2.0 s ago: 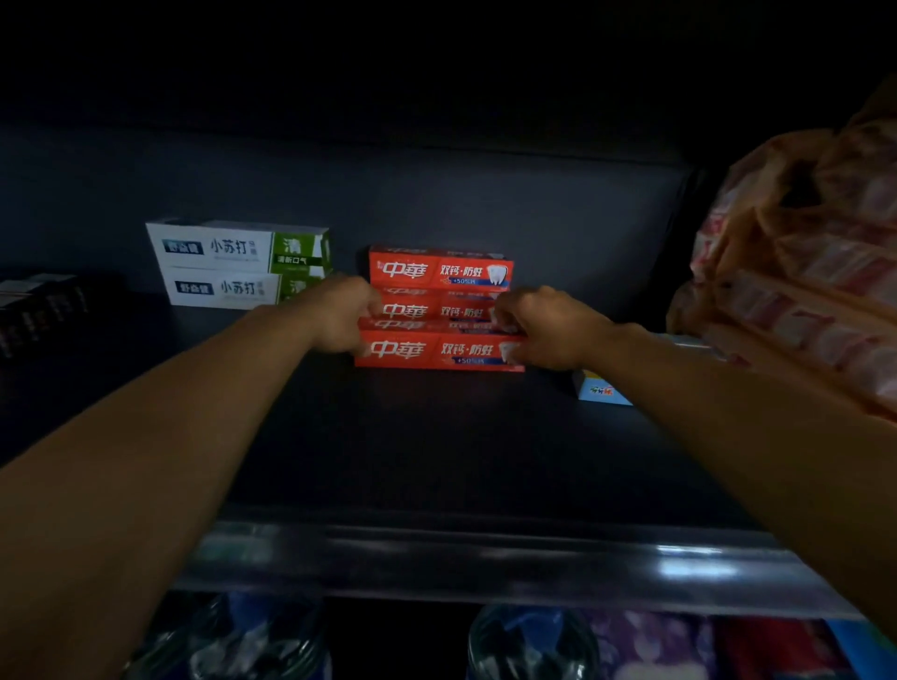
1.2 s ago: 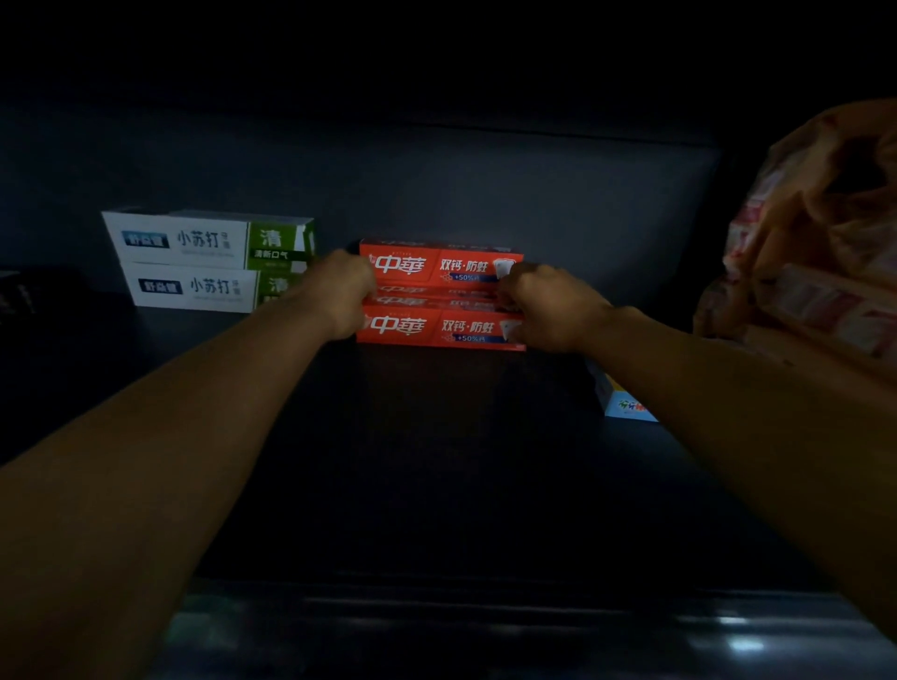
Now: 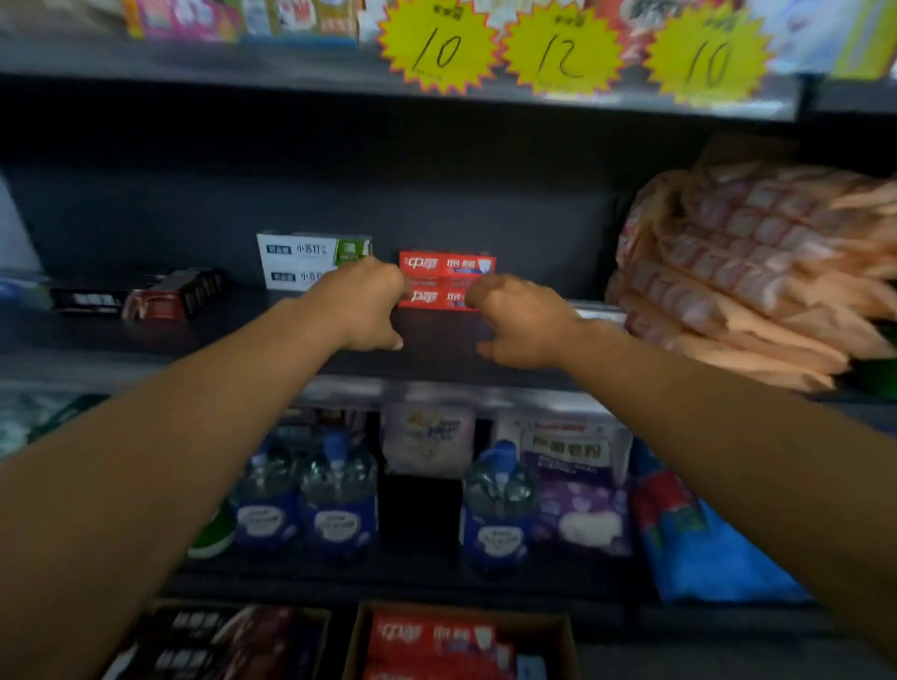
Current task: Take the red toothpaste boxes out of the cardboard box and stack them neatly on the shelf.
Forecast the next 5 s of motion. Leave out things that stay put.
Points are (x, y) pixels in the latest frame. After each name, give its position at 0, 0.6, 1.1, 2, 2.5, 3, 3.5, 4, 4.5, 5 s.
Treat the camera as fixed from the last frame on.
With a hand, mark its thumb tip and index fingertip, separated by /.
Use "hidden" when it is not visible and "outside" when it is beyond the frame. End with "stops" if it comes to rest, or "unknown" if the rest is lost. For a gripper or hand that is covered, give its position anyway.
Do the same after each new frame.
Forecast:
red toothpaste box: (432, 631) (432, 631) (432, 631) (423, 641) (442, 585) (471, 401) (462, 287) (446, 305) (445, 319) (447, 305)
left hand: (403, 347)/(401, 301) (425, 610)/(438, 543) (410, 670)/(420, 645) (395, 660)/(402, 627) (400, 585)/(407, 537) (395, 406)/(403, 335) (397, 298)/(399, 251) (402, 316)/(408, 299) (401, 322)/(408, 295) (403, 309)/(408, 287)
right hand: (481, 343)/(474, 302) (487, 579)/(475, 534) (466, 666)/(467, 622) (463, 671)/(465, 638) (489, 601)/(498, 572) (535, 421)/(540, 385) (525, 296)/(521, 263) (497, 322)/(489, 282) (489, 319)/(482, 297) (484, 305)/(475, 286)

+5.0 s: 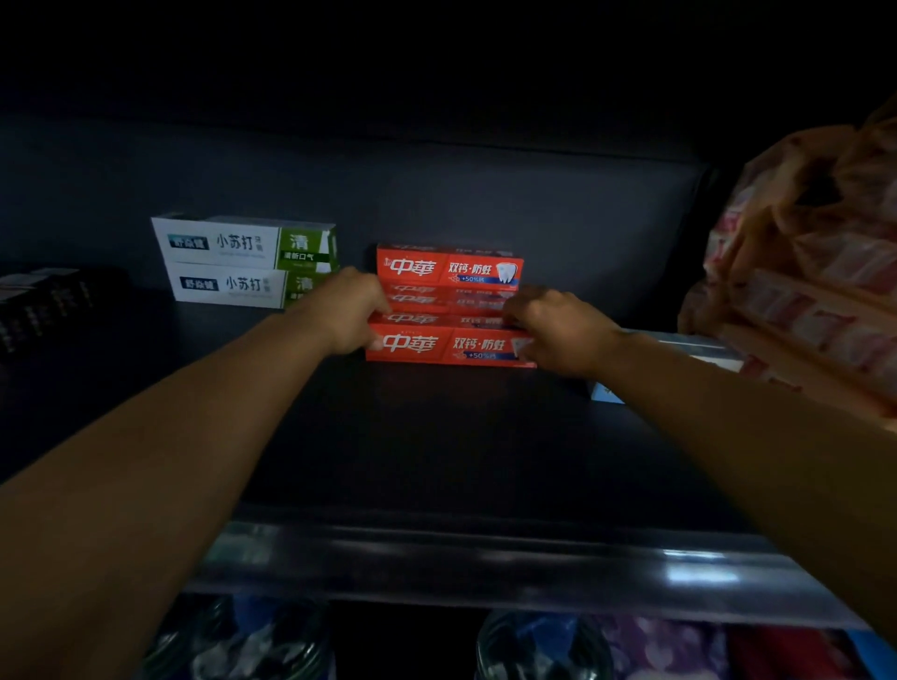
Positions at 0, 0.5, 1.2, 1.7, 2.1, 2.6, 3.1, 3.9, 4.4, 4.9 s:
red toothpaste box: (451, 342) (447, 333) (448, 324) stops
red toothpaste box: outside outside outside outside outside outside outside outside (609, 592) (493, 362)
left hand: (380, 348)/(390, 310) (379, 336)/(386, 303) (374, 343)/(385, 303) (409, 658)/(412, 507) outside outside outside outside (402, 616)/(419, 375) (383, 388)/(399, 334)
right hand: (513, 344)/(496, 311) (508, 338)/(498, 309) (515, 344)/(500, 293) (553, 583)/(524, 459) outside outside outside outside (824, 653)/(739, 459) (645, 389)/(612, 300)

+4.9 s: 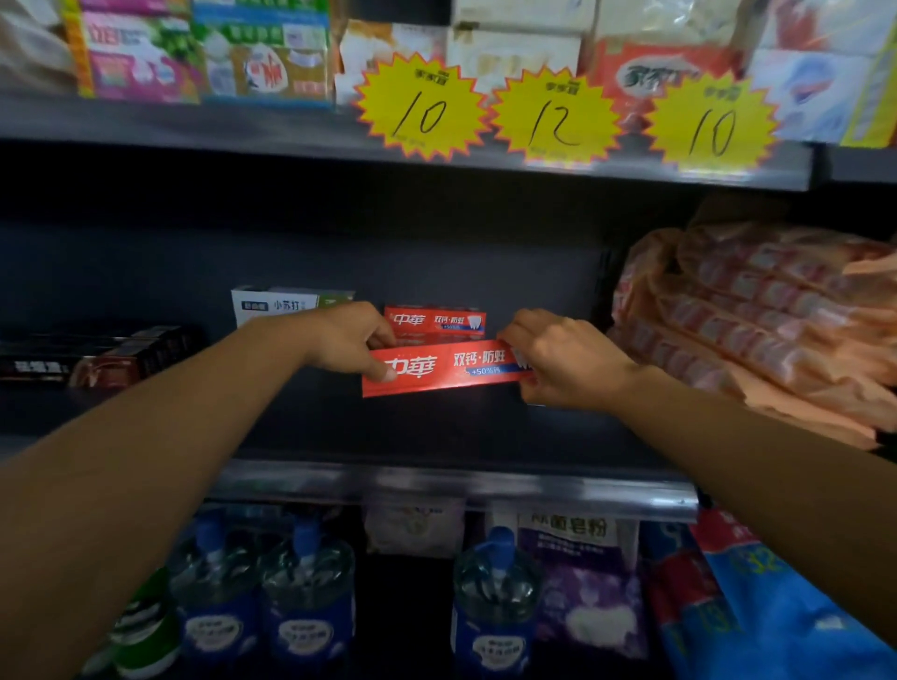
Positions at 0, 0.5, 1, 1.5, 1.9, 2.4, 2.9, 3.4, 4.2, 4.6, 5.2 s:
red toothpaste box: (446, 367) (436, 378) (433, 389) (432, 375) stops
left hand: (392, 380)/(400, 357) (386, 385)/(394, 365) (386, 393)/(396, 368) (381, 376)/(387, 354) (381, 372)/(388, 348) (397, 382)/(404, 353) (430, 501)/(433, 470) outside outside outside (402, 655)/(388, 610)
right hand: (521, 379)/(506, 337) (492, 391)/(480, 346) (481, 390)/(471, 365) (476, 380)/(466, 349) (476, 374)/(467, 348) (474, 377)/(465, 345) (477, 496)/(461, 441) outside outside outside (563, 675)/(539, 631)

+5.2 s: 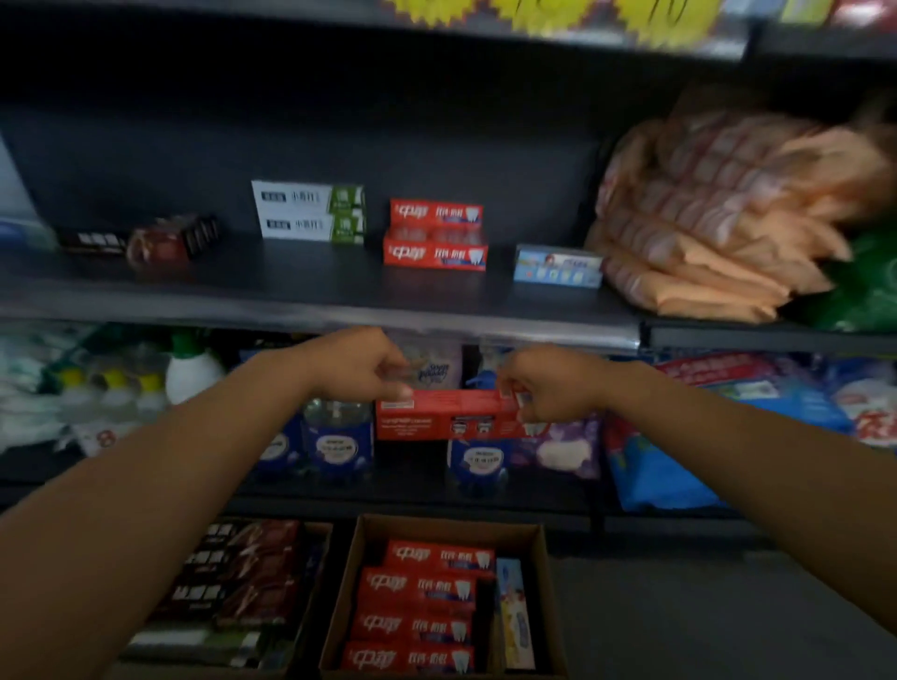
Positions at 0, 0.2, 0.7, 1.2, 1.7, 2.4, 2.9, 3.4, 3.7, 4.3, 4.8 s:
red toothpaste box: (451, 415) (453, 373) (436, 333) (433, 216) (439, 232) (434, 213) stops
left hand: (413, 396)/(402, 383) (407, 368)/(403, 339) (398, 348)/(395, 350) (384, 233)/(391, 199) (392, 246)/(402, 208) (388, 212)/(396, 196) (395, 213)/(400, 201) (398, 210)/(401, 198) (400, 207)/(402, 191) (422, 234)/(429, 224) (422, 378)/(421, 369)
right hand: (521, 416)/(507, 397) (525, 371)/(510, 350) (509, 328)/(491, 307) (485, 247)/(474, 191) (479, 251)/(472, 240) (470, 222)/(467, 202) (466, 222)/(464, 208) (467, 220)/(464, 208) (465, 219)/(463, 207) (468, 216)/(462, 202) (480, 385)/(468, 365)

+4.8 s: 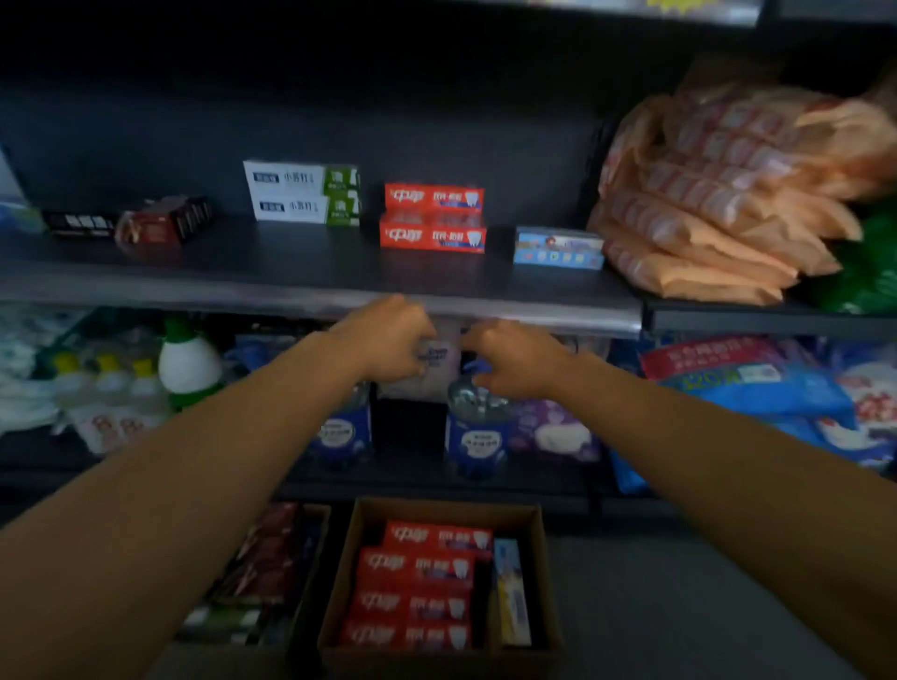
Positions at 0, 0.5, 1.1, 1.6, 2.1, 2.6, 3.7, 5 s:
red toothpaste box: (415, 566) (415, 566) (413, 566) (411, 565) (432, 495) (449, 304) (434, 232) (439, 241)
left hand: (418, 366)/(417, 357) (415, 534)/(422, 518) (398, 574)/(407, 550) (390, 556)/(404, 537) (397, 481)/(405, 438) (384, 283)/(387, 229) (386, 237)/(394, 223) (400, 240)/(404, 219)
right hand: (478, 374)/(465, 353) (457, 539)/(449, 517) (447, 600)/(438, 545) (445, 588)/(436, 548) (471, 508)/(480, 478) (508, 325)/(512, 283) (483, 234)/(482, 217) (477, 244)/(472, 219)

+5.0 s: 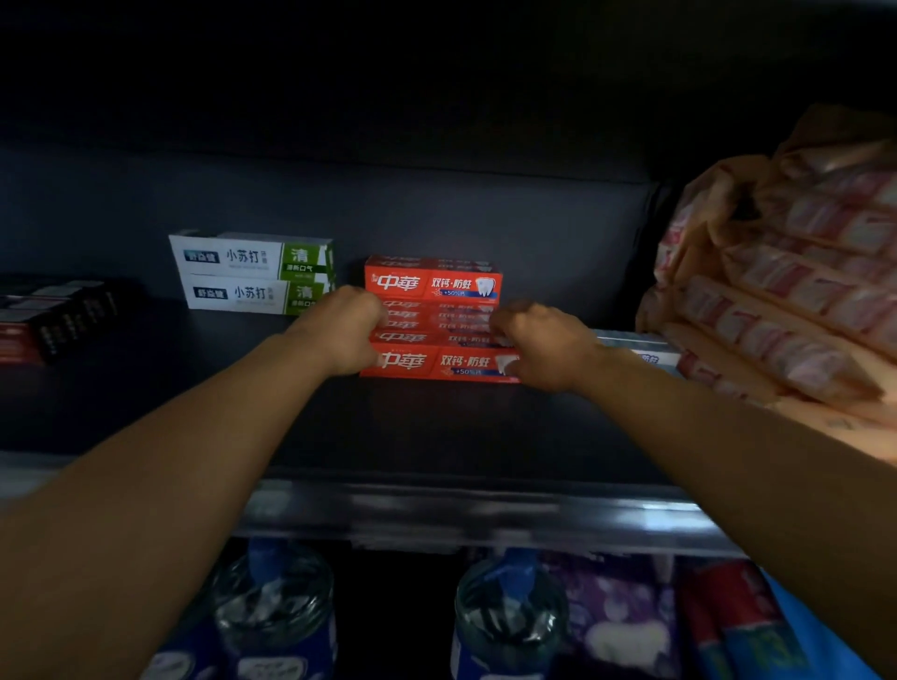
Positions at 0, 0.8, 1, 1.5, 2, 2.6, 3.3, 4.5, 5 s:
red toothpaste box: (442, 362) (434, 338) stops
red toothpaste box: outside outside outside outside outside outside (466, 663) (419, 378) (416, 382)
left hand: (382, 361)/(388, 327) outside outside outside outside outside outside/(364, 557) (349, 395)/(360, 356) (340, 392)/(351, 350)
right hand: (499, 366)/(490, 325) outside/(501, 677) outside outside outside outside outside/(606, 651) (490, 388)/(481, 345) (474, 385)/(461, 346)

